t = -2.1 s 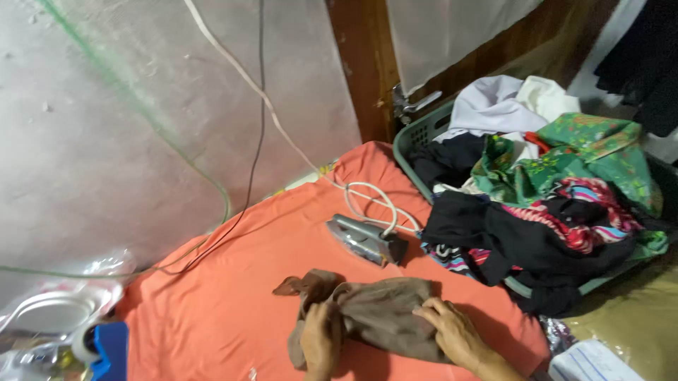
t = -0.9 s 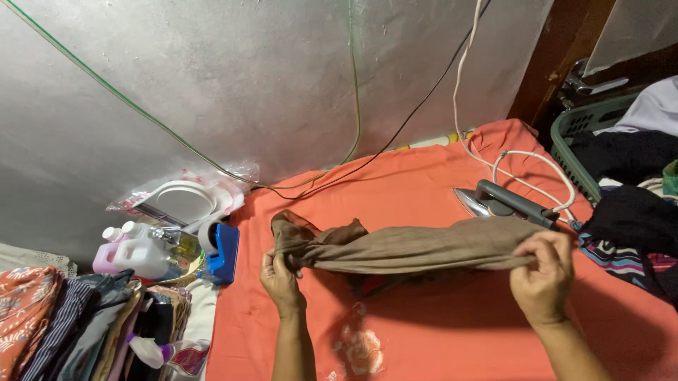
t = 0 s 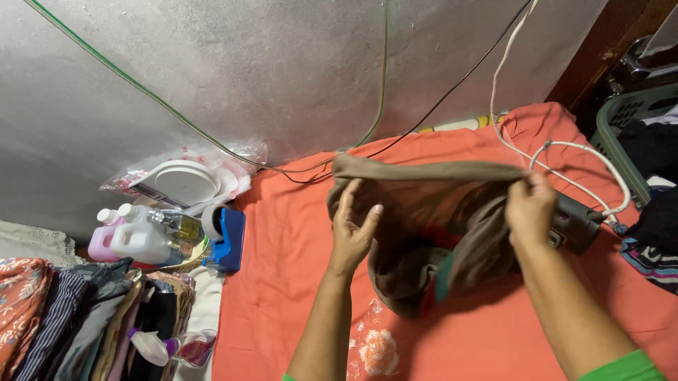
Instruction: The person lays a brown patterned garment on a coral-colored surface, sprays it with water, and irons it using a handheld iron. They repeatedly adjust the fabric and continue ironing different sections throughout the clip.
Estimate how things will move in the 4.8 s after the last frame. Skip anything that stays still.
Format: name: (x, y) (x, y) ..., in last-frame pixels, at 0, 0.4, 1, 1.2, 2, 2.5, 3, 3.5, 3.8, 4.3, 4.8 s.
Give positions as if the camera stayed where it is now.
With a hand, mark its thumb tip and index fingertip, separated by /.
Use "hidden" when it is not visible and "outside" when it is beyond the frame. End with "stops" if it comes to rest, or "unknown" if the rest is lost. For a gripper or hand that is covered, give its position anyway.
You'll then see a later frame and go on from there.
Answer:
brown patterned scarf with red and green stripe: (440, 222) (465, 221) (420, 266) (412, 266) (439, 290) (432, 287) (429, 282) (434, 281) (431, 274) (421, 256) (414, 255)
left hand: (375, 206)/(369, 184) (379, 275)/(384, 263) (353, 289)/(352, 267) (401, 313)/(405, 301) (372, 265)/(373, 245) (349, 208)/(350, 198) (323, 218)/(324, 215) (391, 223)/(391, 215) (362, 220)/(361, 216) (196, 242)/(180, 244) (375, 261)/(381, 244)
right hand: (518, 179)/(512, 172) (580, 179)/(565, 188) (574, 294)/(584, 289) (512, 271)/(518, 260) (620, 298)/(621, 297) (472, 256)/(475, 248) (485, 208)/(484, 210) (407, 223)/(407, 225) (441, 176)/(445, 179) (600, 129)/(605, 127) (444, 224)/(425, 204)

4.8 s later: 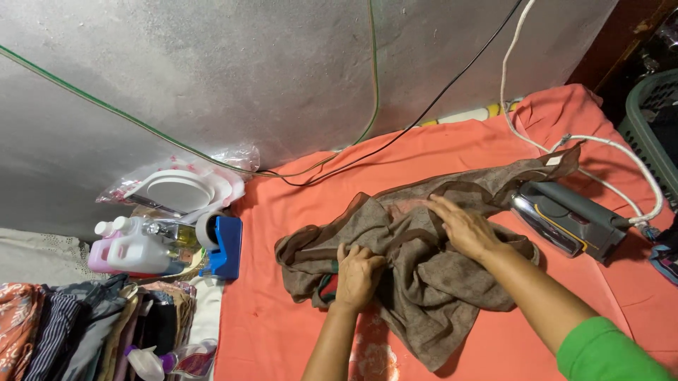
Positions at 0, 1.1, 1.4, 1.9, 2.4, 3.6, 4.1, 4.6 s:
brown patterned scarf with red and green stripe: (418, 259) (396, 214) (406, 230) (378, 244) (382, 256) (387, 259) (383, 230) (382, 244)
left hand: (376, 267)/(383, 249) (385, 270)/(388, 255) (357, 251)/(356, 240) (241, 245)/(224, 231) (424, 349)/(429, 333) (369, 191)/(364, 183) (430, 281)/(410, 260) (435, 366)/(440, 346)
right hand: (450, 225)/(430, 204) (490, 272)/(487, 266) (499, 350)/(488, 335) (475, 253)/(477, 225) (508, 286)/(518, 277) (458, 219)/(469, 194) (504, 229)/(505, 218) (520, 242)/(532, 241)

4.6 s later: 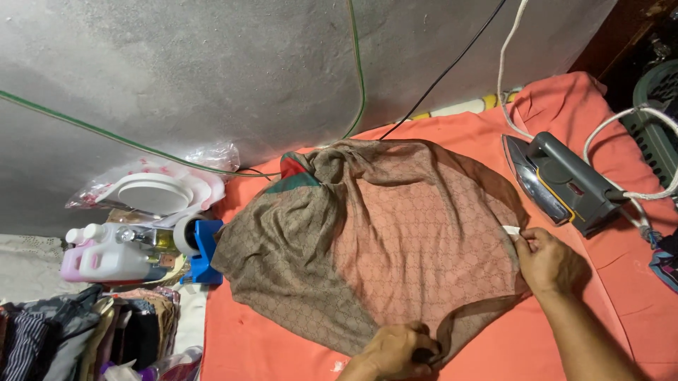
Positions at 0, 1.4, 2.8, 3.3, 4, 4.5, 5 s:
brown patterned scarf with red and green stripe: (373, 249) (276, 265) (276, 265) (338, 279) (369, 290) (374, 299) (372, 274)
spray bottle with white and purple trigger: (157, 370) (157, 370) (313, 275) (425, 287) (534, 359) (536, 331) (470, 326)
left hand: (428, 374)/(433, 352) (257, 363)/(238, 355) (258, 355)/(244, 343) (302, 319)/(292, 301) outside/(396, 366) outside (317, 318)/(311, 320)
right hand: (519, 239)/(531, 237) outside/(212, 373) (253, 289)/(265, 261) (384, 276)/(399, 257) (500, 342)/(515, 326) (513, 311)/(527, 298) (432, 321)/(439, 297)

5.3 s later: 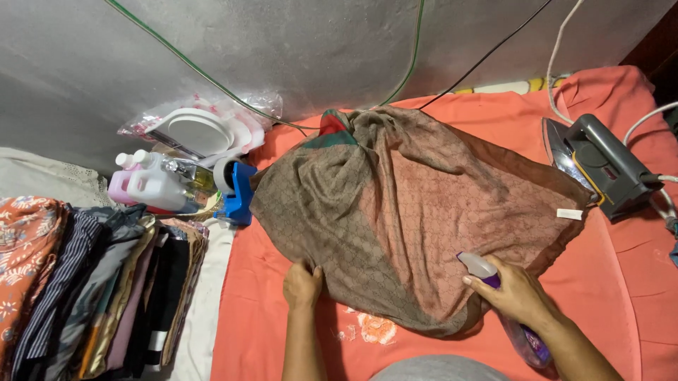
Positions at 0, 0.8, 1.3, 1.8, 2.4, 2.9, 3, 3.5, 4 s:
spray bottle with white and purple trigger: (506, 307) (500, 332) (499, 325) (494, 306) (522, 255) (419, 269) (401, 259) (381, 244) (458, 138)
left hand: (318, 264)/(309, 267) (392, 270)/(377, 270) (336, 301)/(323, 314) (332, 291)/(336, 296) (346, 308)/(338, 299) (365, 301)/(363, 294) (366, 302)/(365, 294) (364, 301)/(365, 293) (362, 297)/(365, 289)
right hand: (465, 280)/(477, 263) (460, 309)/(470, 292) (456, 300)/(471, 286) (455, 282)/(461, 257) (500, 227)/(516, 221) (389, 264)/(396, 243) (373, 261)/(378, 231) (350, 244)/(356, 214) (441, 131)/(472, 110)

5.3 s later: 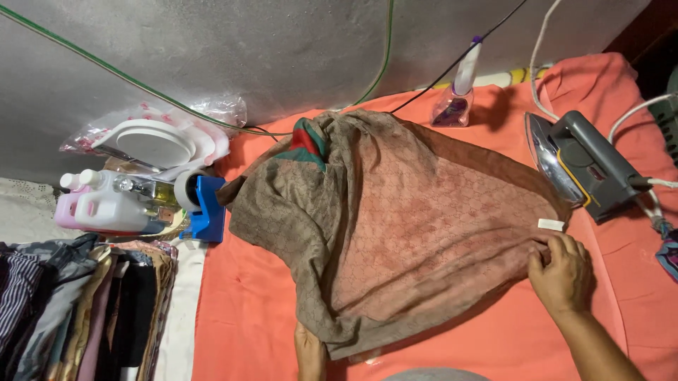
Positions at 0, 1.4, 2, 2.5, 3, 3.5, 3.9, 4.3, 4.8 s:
brown patterned scarf with red and green stripe: (387, 222) (388, 231) (395, 243) (389, 243) (389, 243) (389, 243) (389, 243) (389, 243) (377, 239)
gray electric iron with white cord: (583, 164) (583, 164) (583, 164) (563, 179) (589, 281) (545, 226) (563, 294) (562, 226) (526, 217)
left hand: (309, 315)/(317, 304) (440, 313)/(435, 303) (481, 302)/(464, 261) (478, 308)/(458, 261) (459, 292)/(445, 258) (454, 295)/(442, 259) (457, 313)/(430, 268) (448, 306)/(442, 268) (434, 261)/(426, 254)
right hand: (533, 250)/(544, 243) (566, 248)/(553, 239) (583, 222)/(577, 212) (555, 160)/(582, 146) (553, 282)/(571, 252) (509, 219)/(533, 199) (526, 297)/(525, 266) (528, 223)/(557, 207) (492, 217)/(511, 199)

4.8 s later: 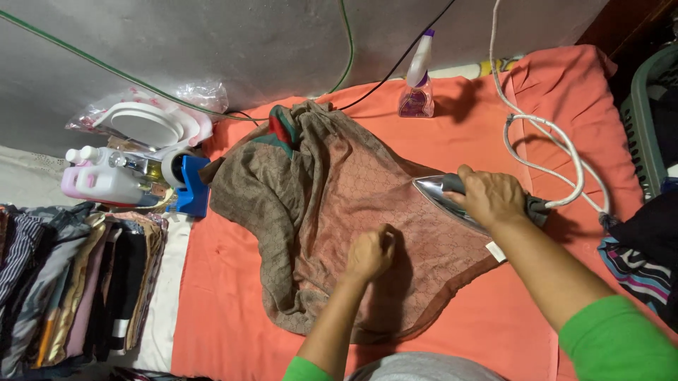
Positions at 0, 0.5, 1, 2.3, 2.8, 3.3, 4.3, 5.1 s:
brown patterned scarf with red and green stripe: (339, 217) (340, 221) (349, 232) (341, 227) (344, 227) (339, 230) (323, 227) (343, 214)
gray electric iron with white cord: (477, 201) (485, 234) (476, 225) (490, 259) (465, 285) (423, 322) (352, 307) (372, 244)
left hand: (392, 241)/(387, 234) (404, 171)/(414, 168) (402, 175)/(394, 160) (362, 257)/(347, 229) (394, 351)/(389, 343) (302, 304)/(285, 287) (256, 314)/(224, 303) (256, 252)/(244, 228)
right hand: (445, 200)/(465, 184) (454, 232)/(484, 224) (446, 221)/(475, 210) (457, 254)/(481, 238) (442, 292)/(455, 273) (416, 346)/(409, 316) (345, 314)/(349, 296) (353, 235)/(377, 225)

